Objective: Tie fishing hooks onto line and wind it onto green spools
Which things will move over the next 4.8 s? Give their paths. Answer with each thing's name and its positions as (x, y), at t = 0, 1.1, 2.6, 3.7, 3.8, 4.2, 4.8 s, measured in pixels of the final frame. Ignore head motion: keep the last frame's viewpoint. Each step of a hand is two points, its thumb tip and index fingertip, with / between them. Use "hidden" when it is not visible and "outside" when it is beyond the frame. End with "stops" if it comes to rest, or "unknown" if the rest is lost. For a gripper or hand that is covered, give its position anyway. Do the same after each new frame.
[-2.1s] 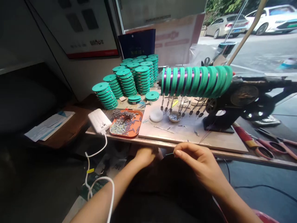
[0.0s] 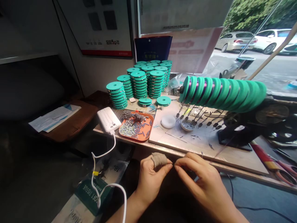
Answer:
left hand: (172, 164)/(172, 164) (171, 164)/(173, 167) (168, 165)/(172, 169) (167, 160)/(169, 164) (167, 160)/(169, 164) (168, 159)/(169, 164) (170, 163)/(171, 156)
right hand: (179, 165)/(177, 170) (178, 164)/(175, 169) (177, 165)/(173, 170) (175, 158)/(172, 163) (175, 159)/(172, 164) (176, 159)/(173, 164) (177, 158)/(175, 164)

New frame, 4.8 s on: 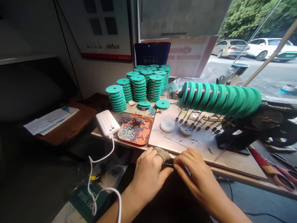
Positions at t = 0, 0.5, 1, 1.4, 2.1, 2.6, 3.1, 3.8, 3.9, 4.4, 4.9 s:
thin fishing line with small stoppers: (171, 164) (172, 166) (172, 167) (171, 167) (171, 167) (170, 164) (163, 160) (165, 158) (165, 159) (162, 161) (161, 162)
tiny metal fishing swivel: hidden hidden hidden hidden hidden hidden hidden (137, 136) (137, 136) (152, 155) (152, 157)
left hand: (170, 168)/(171, 161) (169, 168)/(170, 170) (170, 170)/(169, 172) (170, 169)/(169, 172) (168, 169)/(167, 171) (166, 167)/(165, 164) (152, 155)/(153, 156) (136, 141)/(138, 142) (137, 139)/(139, 140) (154, 155)/(147, 149) (154, 157)/(147, 150)
right hand: (177, 163)/(175, 169) (176, 165)/(174, 172) (176, 165)/(175, 173) (175, 166)/(174, 172) (175, 166)/(174, 174) (178, 163)/(179, 171) (170, 160)/(169, 165) (169, 160)/(169, 164) (170, 159)/(170, 163) (172, 166)/(172, 169) (170, 168)/(169, 169)

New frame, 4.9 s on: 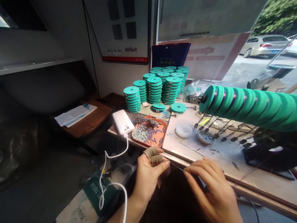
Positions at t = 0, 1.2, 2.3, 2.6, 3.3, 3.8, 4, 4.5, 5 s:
thin fishing line with small stoppers: (178, 167) (184, 155) (197, 161) (201, 162) (203, 162) (207, 162) (208, 160) (201, 158) (204, 158)
left hand: (171, 161)/(163, 152) (173, 170)/(178, 154) (166, 170)/(177, 150) (166, 168)/(179, 149) (166, 166)/(181, 149) (179, 168)/(186, 147) (199, 169)/(203, 161) (199, 152)/(201, 151) (205, 155)/(201, 154)
right hand: (188, 175)/(187, 177) (189, 154)/(189, 160) (214, 158)/(212, 165) (219, 160)/(213, 165) (220, 159)/(218, 164) (221, 161)/(218, 166) (215, 159)/(214, 165) (206, 157)/(201, 156) (206, 155)/(205, 161)

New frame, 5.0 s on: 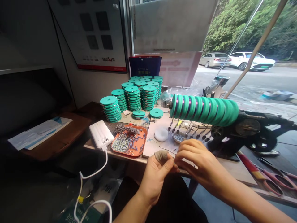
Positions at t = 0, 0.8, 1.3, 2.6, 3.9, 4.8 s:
thin fishing line with small stoppers: (176, 162) (177, 158) (179, 157) (173, 165) (183, 170) (212, 199)
left hand: (176, 159)/(173, 159) (178, 157)/(180, 157) (182, 158)/(185, 162) (177, 166)/(181, 175) (187, 173)/(186, 172) (218, 196)/(215, 194)
right hand: (177, 159)/(177, 165) (181, 156)/(181, 162) (183, 156)/(181, 158) (173, 164)/(174, 167) unknown

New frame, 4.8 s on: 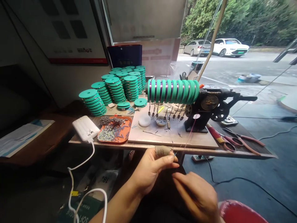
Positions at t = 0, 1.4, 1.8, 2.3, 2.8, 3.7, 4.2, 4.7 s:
thin fishing line with small stoppers: (176, 162) (169, 147) (168, 146) (171, 148) (170, 148) (161, 140) (162, 134) (168, 150)
left hand: (177, 157)/(176, 157) (169, 149)/(170, 151) (168, 147)/(174, 149) (170, 151)/(176, 150) (172, 151)/(173, 148) (161, 143)/(163, 144) (163, 146)/(169, 147) (172, 147)/(169, 149)
right hand: (180, 184)/(172, 181) (169, 147)/(168, 143) (171, 145)/(169, 139) (174, 146)/(174, 141) (173, 148)/(168, 140) (163, 135)/(166, 142) (162, 133)/(162, 137) (166, 152)/(165, 153)

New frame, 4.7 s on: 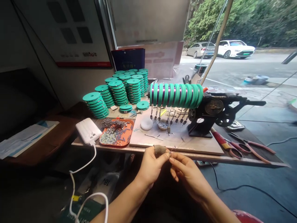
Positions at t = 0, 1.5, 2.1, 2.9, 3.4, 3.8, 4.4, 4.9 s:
thin fishing line with small stoppers: (170, 154) (165, 135) (175, 157) (155, 137) (168, 152) (158, 140) (166, 155) (156, 140)
left hand: (174, 152)/(171, 153) (163, 149)/(171, 144) (176, 159)/(173, 157) (160, 154)/(166, 149) (169, 154)/(165, 155) (158, 152)/(164, 146) (166, 153)/(163, 156) (162, 152)/(162, 155)
right hand: (168, 157)/(167, 158) (163, 134)/(162, 137) (181, 171)/(174, 168) (152, 133)/(155, 137) (171, 166)/(165, 164) (156, 142)/(156, 146) (166, 168)/(162, 172) (154, 138)/(154, 141)

